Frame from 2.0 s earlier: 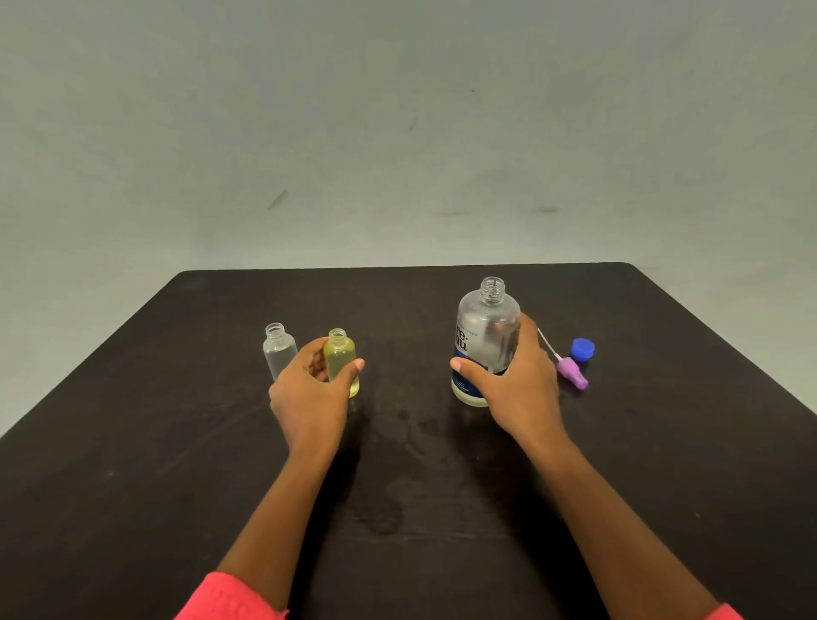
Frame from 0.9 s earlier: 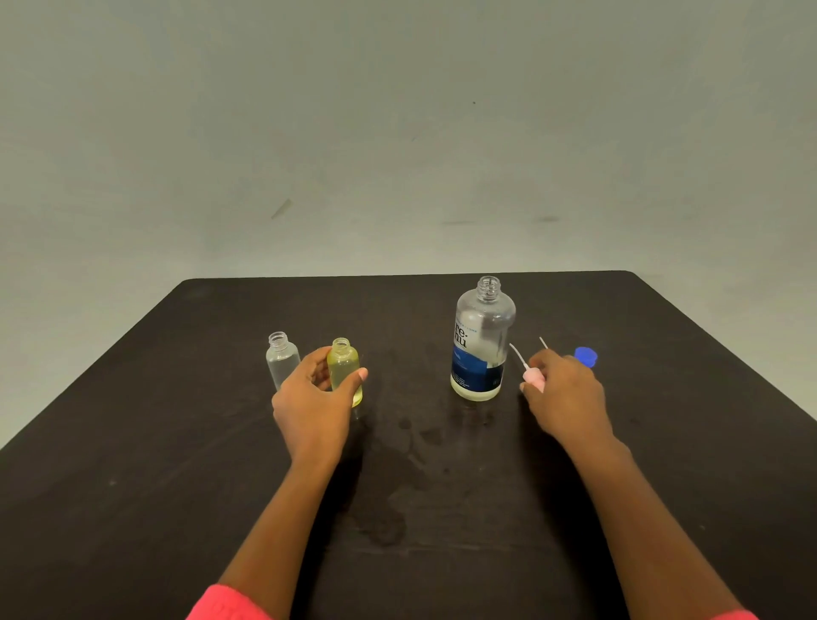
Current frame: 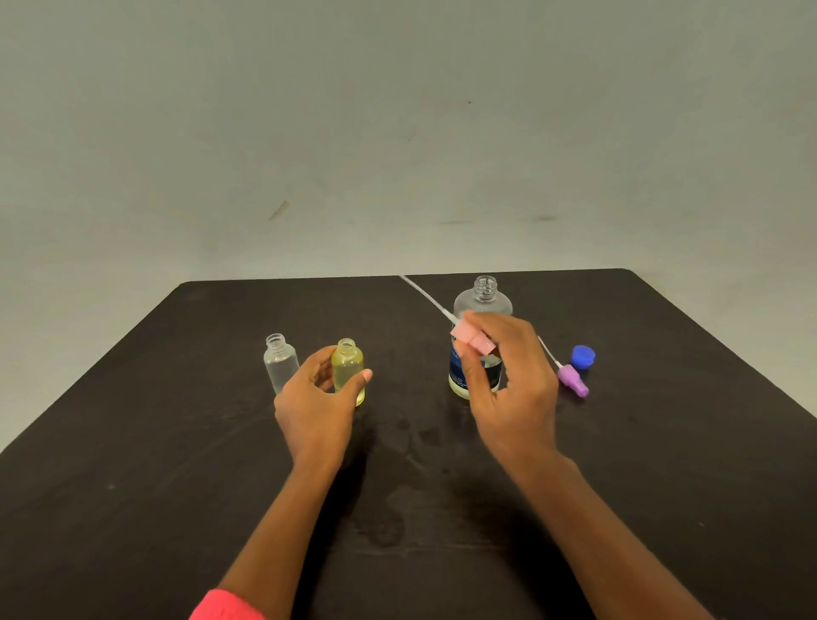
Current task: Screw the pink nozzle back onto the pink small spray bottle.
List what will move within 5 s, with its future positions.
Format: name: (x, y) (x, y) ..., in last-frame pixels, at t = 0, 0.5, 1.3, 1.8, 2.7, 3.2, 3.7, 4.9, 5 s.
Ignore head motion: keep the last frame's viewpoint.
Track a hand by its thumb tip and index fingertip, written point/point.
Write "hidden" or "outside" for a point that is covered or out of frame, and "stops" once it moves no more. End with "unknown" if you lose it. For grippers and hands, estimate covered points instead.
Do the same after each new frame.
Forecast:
small yellow-tinted bottle: (349, 368) (368, 369) (378, 373) (406, 393) (415, 399) (406, 395) (408, 397) stops
pink spray nozzle: (471, 336) (457, 342) (456, 354) (432, 358) (451, 371) (435, 365) (440, 368) stops
left hand: (369, 370)/(342, 348) (389, 374)/(359, 345) (401, 380)/(374, 342) (431, 393)/(407, 355) (438, 398)/(424, 366) (434, 395)/(418, 355) (440, 398)/(419, 358) (444, 403)/(423, 362) (443, 405)/(424, 363)
right hand: (467, 341)/(472, 316) (453, 349)/(460, 327) (451, 359)/(455, 338) (432, 366)/(439, 324) (433, 363)/(453, 375) (424, 376)/(422, 351) (429, 374)/(430, 326) (421, 382)/(425, 360) (420, 381)/(428, 361)

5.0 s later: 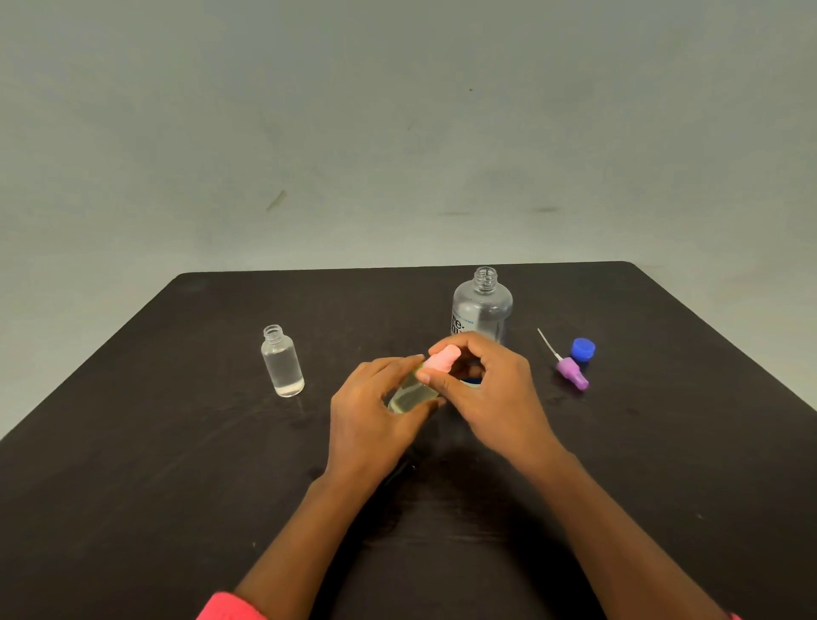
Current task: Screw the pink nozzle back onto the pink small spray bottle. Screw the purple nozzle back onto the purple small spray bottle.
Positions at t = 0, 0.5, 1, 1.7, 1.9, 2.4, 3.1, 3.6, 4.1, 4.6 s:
small yellow-tinted bottle: (411, 394) (407, 391) (404, 391) (404, 389) (409, 389) (400, 387) (406, 384) (411, 381) (389, 363) (393, 372)
pink spray nozzle: (440, 360) (441, 362) (437, 362) (435, 360) (437, 361) (429, 358) (428, 357) (422, 355) (384, 329) (386, 325)
left hand: (443, 397)/(423, 355) (440, 396)/(422, 355) (437, 396)/(421, 352) (440, 396)/(420, 351) (443, 396)/(423, 352) (437, 386)/(418, 349) (434, 385)/(420, 349) (435, 392)/(415, 353) (403, 365)/(376, 331) (357, 352)/(337, 310)
right hand: (420, 372)/(427, 353) (430, 378)/(420, 330) (426, 380)/(418, 349) (435, 363)/(422, 343) (432, 364)/(426, 348) (422, 361)/(414, 346) (418, 362)/(421, 340) (446, 334)/(447, 329) (549, 354)/(556, 333) (563, 374)/(566, 355)

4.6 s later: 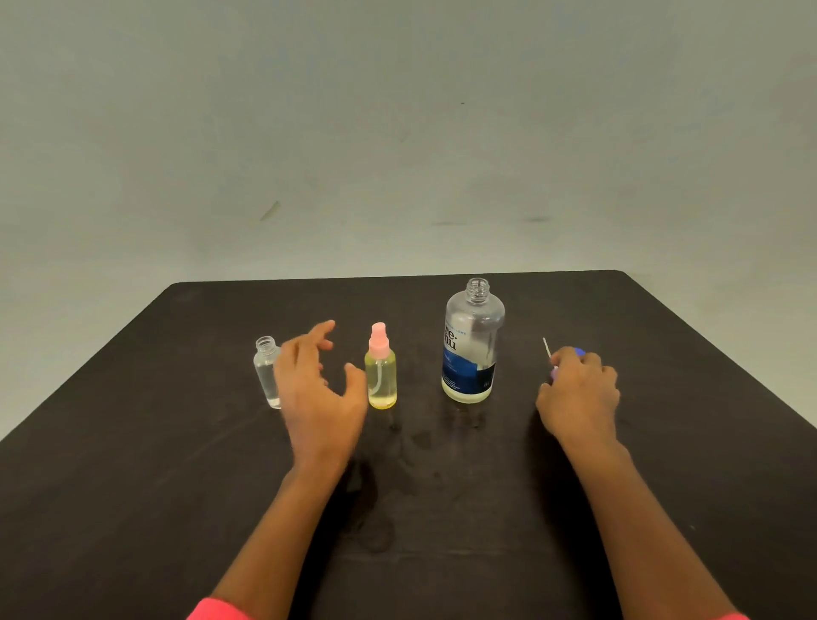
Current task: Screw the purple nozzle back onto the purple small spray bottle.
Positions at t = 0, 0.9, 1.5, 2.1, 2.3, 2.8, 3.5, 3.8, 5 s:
small clear bottle: (268, 373) (323, 355) (369, 364) (379, 369) (395, 381) (400, 391) (390, 385) (396, 385) (325, 363)
purple spray nozzle: (555, 372) (529, 319) (462, 343) (461, 343) (434, 357) (439, 367) (424, 368) (432, 368) (336, 318)
left hand: (350, 364)/(329, 321) (350, 351)/(314, 322) (396, 372)/(362, 336) (404, 377)/(375, 339) (419, 389)/(395, 347) (424, 393)/(405, 354) (414, 388)/(392, 347) (418, 391)/(399, 349) (356, 353)/(319, 327)
right hand: (556, 384)/(558, 365) (516, 318)/(523, 296) (467, 344)/(463, 319) (466, 343)/(459, 316) (431, 371)/(437, 323) (422, 375)/(430, 348) (420, 384)/(420, 349) (422, 375)/(427, 342) (503, 326)/(511, 300)

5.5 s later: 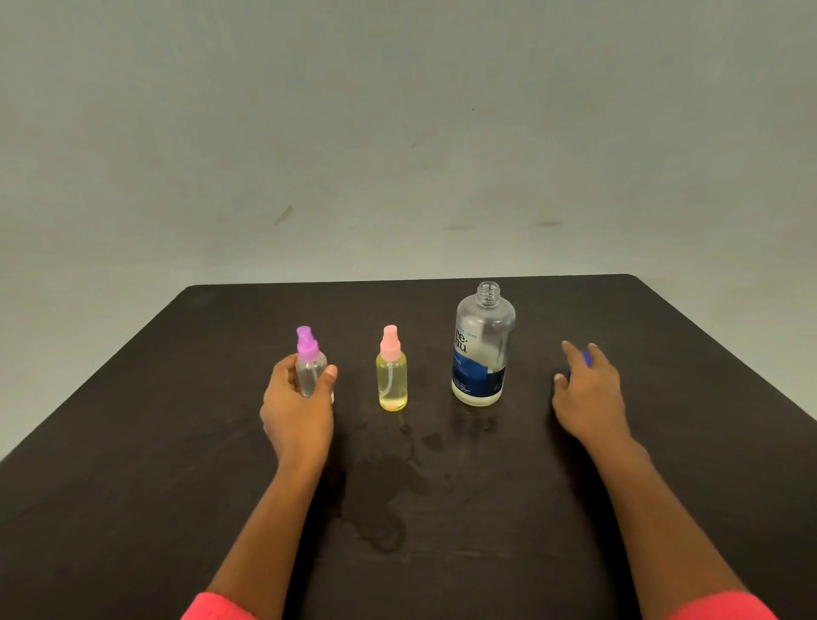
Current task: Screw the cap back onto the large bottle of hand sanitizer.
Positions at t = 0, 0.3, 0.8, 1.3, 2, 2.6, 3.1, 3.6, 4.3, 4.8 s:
blue screw cap: (587, 358) (567, 361) (507, 258) (489, 279) (490, 280) (508, 279) (535, 283) stops
large clear bottle with blue label: (483, 348) (483, 348) (483, 348) (483, 348) (484, 338) (496, 337) (520, 339) stops
left hand: (328, 364)/(304, 352) (330, 367)/(304, 350) (333, 377)/(292, 342) (468, 350)/(441, 292) (496, 324)/(479, 290) (515, 331)/(493, 290) (541, 338)/(522, 294) (543, 331)/(520, 290) (537, 328)/(517, 294) (504, 344)/(493, 303)
right hand: (562, 373)/(572, 341) (562, 362)/(562, 346) (502, 259)/(529, 253) (480, 289)/(487, 268) (480, 292)/(485, 249) (496, 287)/(498, 264) (517, 282)/(526, 271) (508, 273)/(549, 273) (502, 281)/(552, 267) (521, 328)/(563, 295)

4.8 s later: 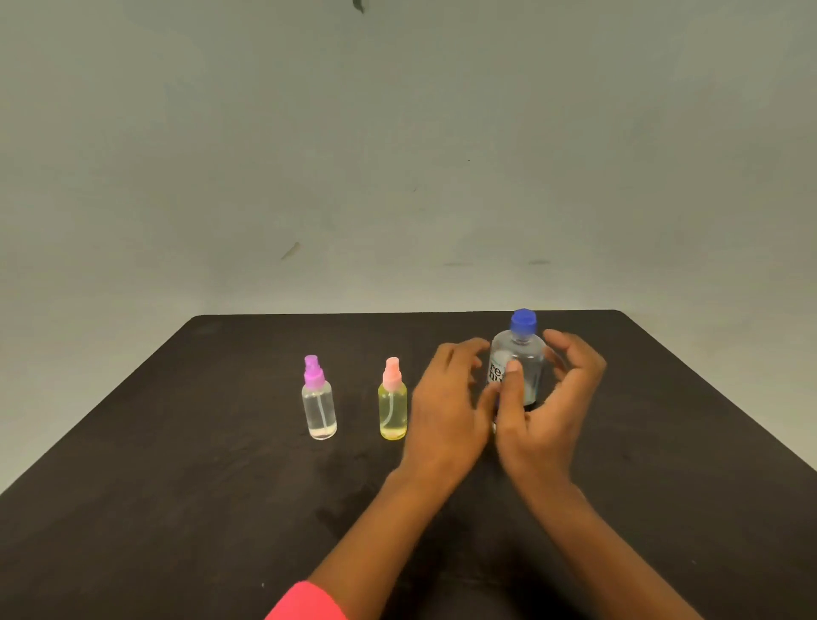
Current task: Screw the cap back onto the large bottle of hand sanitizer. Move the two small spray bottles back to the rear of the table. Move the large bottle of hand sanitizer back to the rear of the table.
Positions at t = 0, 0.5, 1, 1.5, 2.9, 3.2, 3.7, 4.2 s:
small yellow-tinted bottle: (393, 410) (391, 410) (380, 375) (383, 310) (380, 299) stops
small clear bottle: (319, 409) (320, 408) (354, 376) (365, 312) (362, 298) stops
pink spray nozzle: (392, 373) (392, 372) (381, 345) (385, 292) (378, 274) stops
purple spray nozzle: (313, 371) (315, 370) (353, 344) (364, 290) (361, 271) stops
blue screw cap: (523, 321) (523, 321) (523, 321) (523, 321) (523, 321) (523, 321) (515, 313) (452, 274)
large clear bottle with blue label: (518, 368) (518, 368) (518, 368) (518, 368) (518, 368) (518, 368) (508, 365) (450, 317)
left hand: (499, 377)/(488, 339) (336, 427)/(294, 394) (362, 389)/(356, 366) (368, 321)/(371, 310) (405, 346)/(406, 332) (459, 406)/(449, 373) (513, 384)/(496, 345) (450, 332)/(438, 306)
right hand: (514, 363)/(551, 334) (376, 426)/(393, 386) (371, 388)/(382, 362) (378, 321)/(384, 308) (444, 292)/(451, 290) (552, 348)/(534, 349) (506, 400)/(506, 359) (449, 339)/(455, 312)

